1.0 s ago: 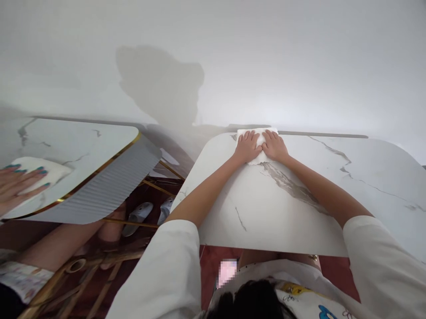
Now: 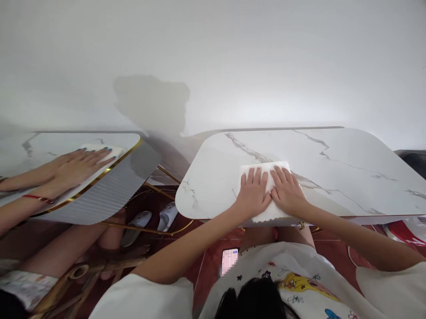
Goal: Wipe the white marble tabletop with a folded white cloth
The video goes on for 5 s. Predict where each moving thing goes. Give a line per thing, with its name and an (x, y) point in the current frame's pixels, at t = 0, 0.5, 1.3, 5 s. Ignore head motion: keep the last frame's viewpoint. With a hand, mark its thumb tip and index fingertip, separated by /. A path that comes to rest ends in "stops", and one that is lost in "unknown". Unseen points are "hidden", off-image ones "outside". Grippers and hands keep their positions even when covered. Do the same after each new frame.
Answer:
folded white cloth: (267, 191) (270, 185) (268, 143) (302, 185)
left hand: (267, 192)/(265, 174) (272, 184)/(270, 169) (268, 140)/(269, 131) unknown
right hand: (272, 187)/(269, 172) (275, 180)/(272, 166) (272, 138)/(271, 132) unknown

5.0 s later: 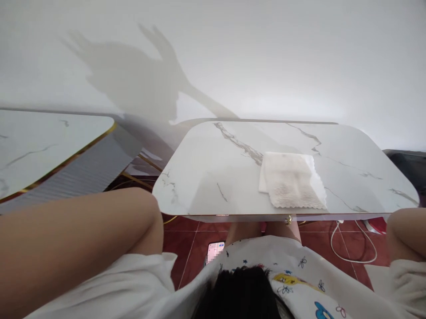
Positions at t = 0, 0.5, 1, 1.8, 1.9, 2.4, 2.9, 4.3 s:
folded white cloth: (290, 180) (290, 180) (290, 180) (281, 145) (279, 143) (280, 136) (280, 136) (280, 151)

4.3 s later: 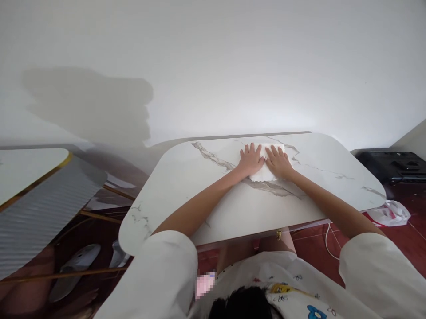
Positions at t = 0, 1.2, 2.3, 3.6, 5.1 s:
folded white cloth: (265, 163) (283, 216) (280, 156) (295, 161) (307, 169)
left hand: (263, 157)/(260, 146) (282, 209)/(277, 189) (278, 152)/(276, 146) (293, 158)/(289, 148) (310, 165)/(303, 154)
right hand: (267, 158)/(266, 148) (288, 210)/(284, 192) (284, 153)/(281, 145) (297, 158)/(294, 148) (312, 165)/(307, 156)

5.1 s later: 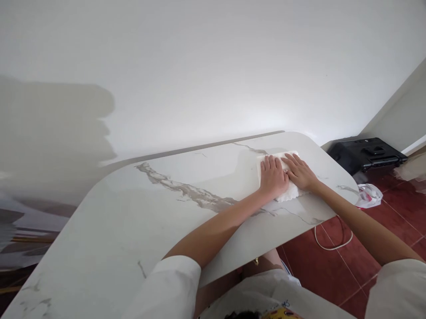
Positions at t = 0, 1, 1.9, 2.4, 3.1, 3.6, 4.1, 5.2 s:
folded white cloth: (282, 175) (273, 142) (296, 174) (309, 190) (297, 158) (290, 142) (290, 141) (326, 181)
left hand: (284, 170)/(277, 159) (275, 138)/(269, 131) (299, 171)/(292, 159) (317, 189)/(307, 172) (302, 153)/(295, 144) (295, 138)/(290, 132) (295, 137)/(290, 131) (333, 178)/(325, 164)
right hand: (287, 170)/(281, 159) (277, 138)/(274, 131) (301, 170)/(297, 158) (316, 186)/(311, 172) (303, 152)/(298, 143) (297, 138)/(291, 131) (297, 137)/(293, 131) (335, 177)/(329, 165)

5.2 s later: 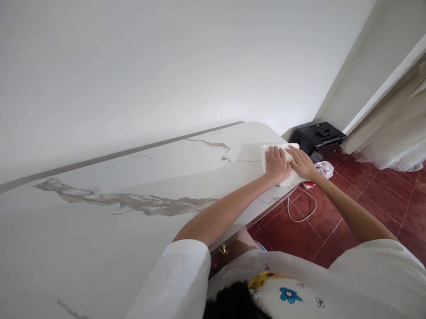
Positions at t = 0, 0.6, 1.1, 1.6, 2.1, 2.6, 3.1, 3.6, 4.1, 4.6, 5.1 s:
folded white cloth: (283, 165) (272, 171) (251, 143) (241, 131) (238, 134) (244, 149) (252, 181) (251, 192) (229, 159) (216, 141) (216, 139)
left hand: (287, 161)/(280, 149) (276, 168)/(269, 154) (253, 138)/(248, 130) (244, 127)/(240, 121) (240, 131)/(236, 123) (246, 147)/(239, 137) (254, 179)/(246, 164) (251, 188)/(246, 173) (225, 151)/(228, 149) (216, 135)/(217, 133) (214, 134)/(214, 132)
right hand: (290, 160)/(285, 150) (277, 165)/(272, 154) (255, 137)/(251, 130) (247, 125)/(243, 120) (244, 129)/(240, 123) (248, 145)/(244, 136) (257, 174)/(252, 162) (254, 184)/(249, 170) (232, 152)/(228, 143) (221, 136)/(218, 129) (219, 135)/(217, 127)

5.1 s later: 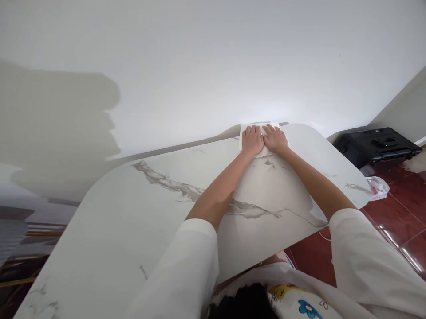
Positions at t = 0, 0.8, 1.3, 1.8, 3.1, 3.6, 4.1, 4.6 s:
folded white cloth: (261, 139) (255, 198) (246, 229) (236, 179) (218, 164) (221, 223) (216, 254) (200, 206)
left hand: (260, 135)/(260, 132) (256, 194)/(253, 177) (245, 223)/(242, 203) (234, 174)/(233, 163) (216, 161)/(215, 150) (220, 218)/(216, 199) (215, 250)/(211, 223) (197, 203)/(195, 187)
right hand: (265, 135)/(263, 127) (262, 194)/(257, 175) (253, 224)/(245, 200) (239, 176)/(235, 160) (220, 160)/(218, 147) (227, 218)/(220, 197) (221, 247)/(212, 221) (202, 201)/(197, 184)

